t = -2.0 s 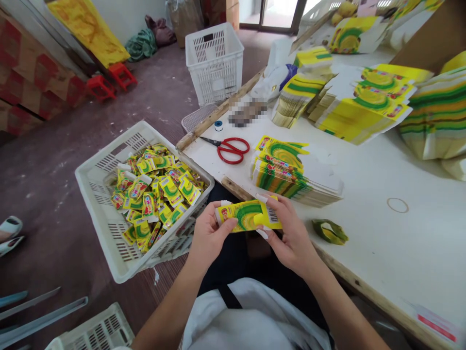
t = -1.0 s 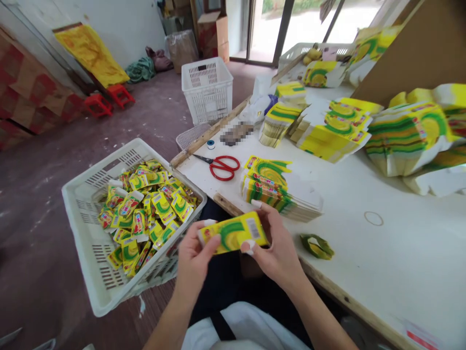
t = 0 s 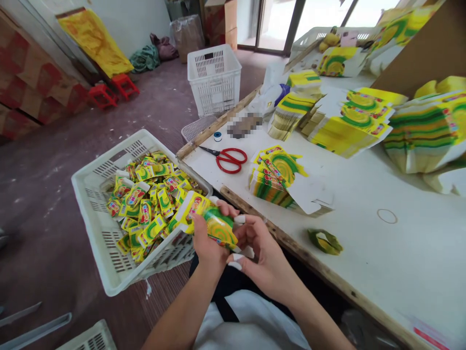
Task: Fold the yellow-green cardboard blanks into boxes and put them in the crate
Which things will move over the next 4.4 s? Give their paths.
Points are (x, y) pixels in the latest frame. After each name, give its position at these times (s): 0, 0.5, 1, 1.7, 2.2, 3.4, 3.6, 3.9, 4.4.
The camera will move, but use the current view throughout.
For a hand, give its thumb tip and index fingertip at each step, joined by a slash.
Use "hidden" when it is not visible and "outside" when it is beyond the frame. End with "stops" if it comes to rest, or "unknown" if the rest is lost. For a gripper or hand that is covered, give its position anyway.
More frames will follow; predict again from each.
yellow-green cardboard box blank: (210, 221) (237, 224) (256, 243) (244, 237) (245, 246) (223, 221) (196, 226) (153, 233) (153, 233)
left hand: (199, 209)/(225, 212) (212, 212)/(217, 207) (266, 267)/(255, 224) (244, 252)/(236, 220) (249, 266)/(243, 223) (209, 215)/(200, 209) (169, 202)/(149, 197) (210, 215)/(205, 209) (234, 229)/(233, 220)
right hand: (230, 254)/(233, 226) (265, 233)/(252, 234) (267, 237)/(286, 202) (254, 243)/(236, 232) (266, 256)/(248, 256) (254, 237)/(263, 205) (295, 192)/(305, 168) (292, 193)/(287, 173) (298, 195)/(298, 181)

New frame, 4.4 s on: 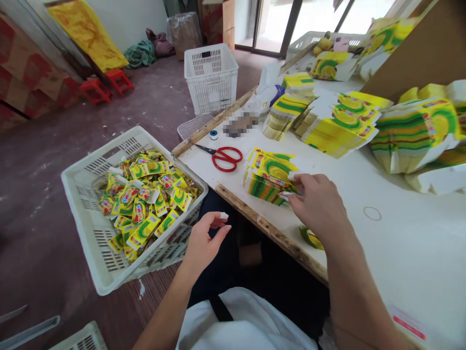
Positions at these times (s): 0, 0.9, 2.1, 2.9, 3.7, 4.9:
yellow-green cardboard box blank: (274, 168) (278, 172) (229, 216) (244, 234) (254, 237) (240, 231)
left hand: (228, 226)/(227, 218) (247, 230)/(242, 221) (207, 202)/(210, 198) (239, 249)/(239, 223) (248, 252)/(253, 220) (246, 247)/(231, 214)
right hand: (290, 193)/(290, 179) (295, 194)/(300, 184) (256, 225)/(244, 226) (260, 230)/(234, 223) (255, 226)/(238, 217) (253, 240)/(235, 227)

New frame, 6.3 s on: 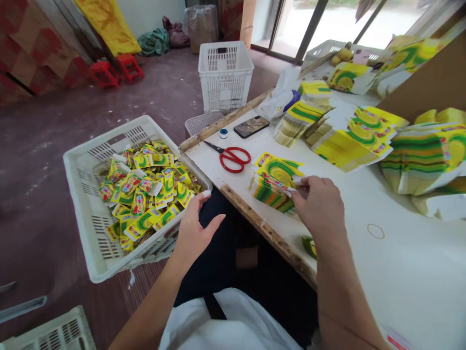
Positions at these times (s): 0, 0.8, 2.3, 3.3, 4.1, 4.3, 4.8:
yellow-green cardboard box blank: (280, 172) (223, 216) (254, 235) (243, 232) hidden hidden hidden
left hand: (222, 214)/(209, 196) (219, 208)/(229, 212) (247, 252)/(253, 219) (240, 245)/(240, 220) (202, 204)/(181, 185) (217, 215)/(211, 202) (245, 233)/(239, 214)
right hand: (290, 191)/(293, 184) (233, 244)/(240, 233) (266, 232)/(235, 222) (255, 239)/(241, 221) (296, 192)/(296, 185) (293, 191)/(294, 186) (294, 197)/(301, 194)

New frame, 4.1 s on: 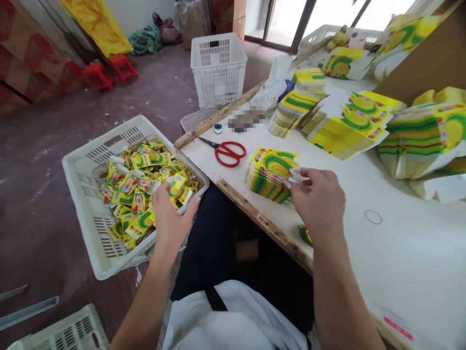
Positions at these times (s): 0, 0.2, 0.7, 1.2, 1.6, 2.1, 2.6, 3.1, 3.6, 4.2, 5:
yellow-green cardboard box blank: (275, 165) (276, 166) (280, 171) (218, 218) (209, 219) (222, 220) (237, 230) (243, 229) (244, 231) (245, 235) (242, 223)
left hand: (199, 199)/(177, 182) (214, 209)/(207, 197) (242, 225)/(236, 208) (229, 213)/(234, 204) (201, 204)/(220, 209) (221, 209)/(221, 208) (242, 268)/(241, 223) (253, 244)/(242, 211) (251, 244)/(239, 214) (243, 252)/(245, 215) (242, 242)/(243, 209)
right hand: (291, 183)/(292, 176) (289, 182)/(290, 177) (289, 187)/(296, 184) (230, 232)/(244, 224) (221, 254)/(226, 230) (248, 226)/(234, 226) (228, 247)/(215, 253) (243, 217)/(233, 206) (249, 233)/(227, 223) (255, 245)/(229, 234) (246, 234)/(232, 226)

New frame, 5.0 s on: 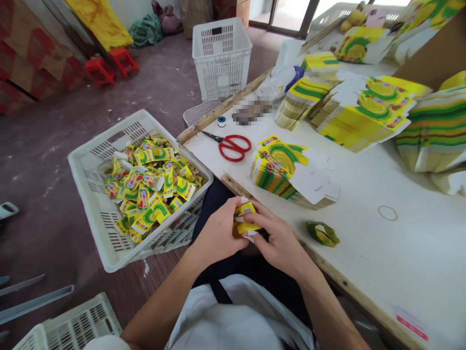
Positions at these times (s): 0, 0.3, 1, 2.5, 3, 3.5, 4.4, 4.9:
yellow-green cardboard box blank: (282, 155) (282, 155) (282, 155) (281, 168) (227, 216) (216, 209) (257, 224) (248, 225)
left hand: (246, 237)/(247, 204) (241, 237)/(242, 209) (245, 237)/(247, 206) (265, 238)/(256, 205) unknown
right hand: (251, 230)/(235, 222) (255, 231)/(239, 222) (244, 228)/(246, 201) (296, 194)/(310, 171) (244, 225)/(258, 207) (226, 237)/(233, 207) (266, 220)/(290, 182) (244, 234)/(236, 205)

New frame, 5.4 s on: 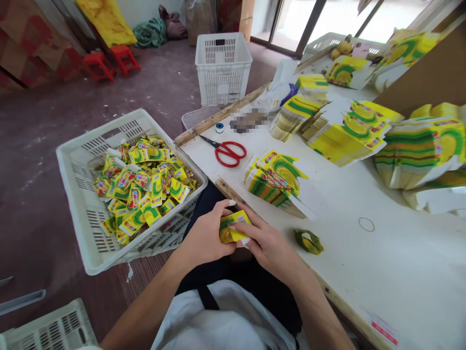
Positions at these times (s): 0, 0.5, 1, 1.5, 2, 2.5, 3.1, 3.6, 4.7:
yellow-green cardboard box blank: (235, 227) (237, 228) (237, 227) (231, 218) (173, 183) stops
yellow-green cardboard box blank: (282, 168) (282, 168) (282, 168) (282, 168) (283, 169) (220, 210) (220, 214) (217, 225) (245, 228)
left hand: (235, 242)/(234, 204) (236, 244)/(236, 204) (238, 246)/(236, 218) (227, 230)/(224, 204) (211, 205)/(204, 192) (233, 229)/(239, 203) (237, 220)/(223, 209) (190, 197)/(176, 174) (235, 240)/(245, 210)
right hand: (248, 237)/(227, 227) (239, 238)/(228, 226) (247, 237)/(237, 231) (241, 232)/(249, 200) (294, 192)/(296, 186) (249, 228)/(250, 229) (234, 233)/(235, 230) (246, 230)/(234, 232) (249, 217)/(229, 202)

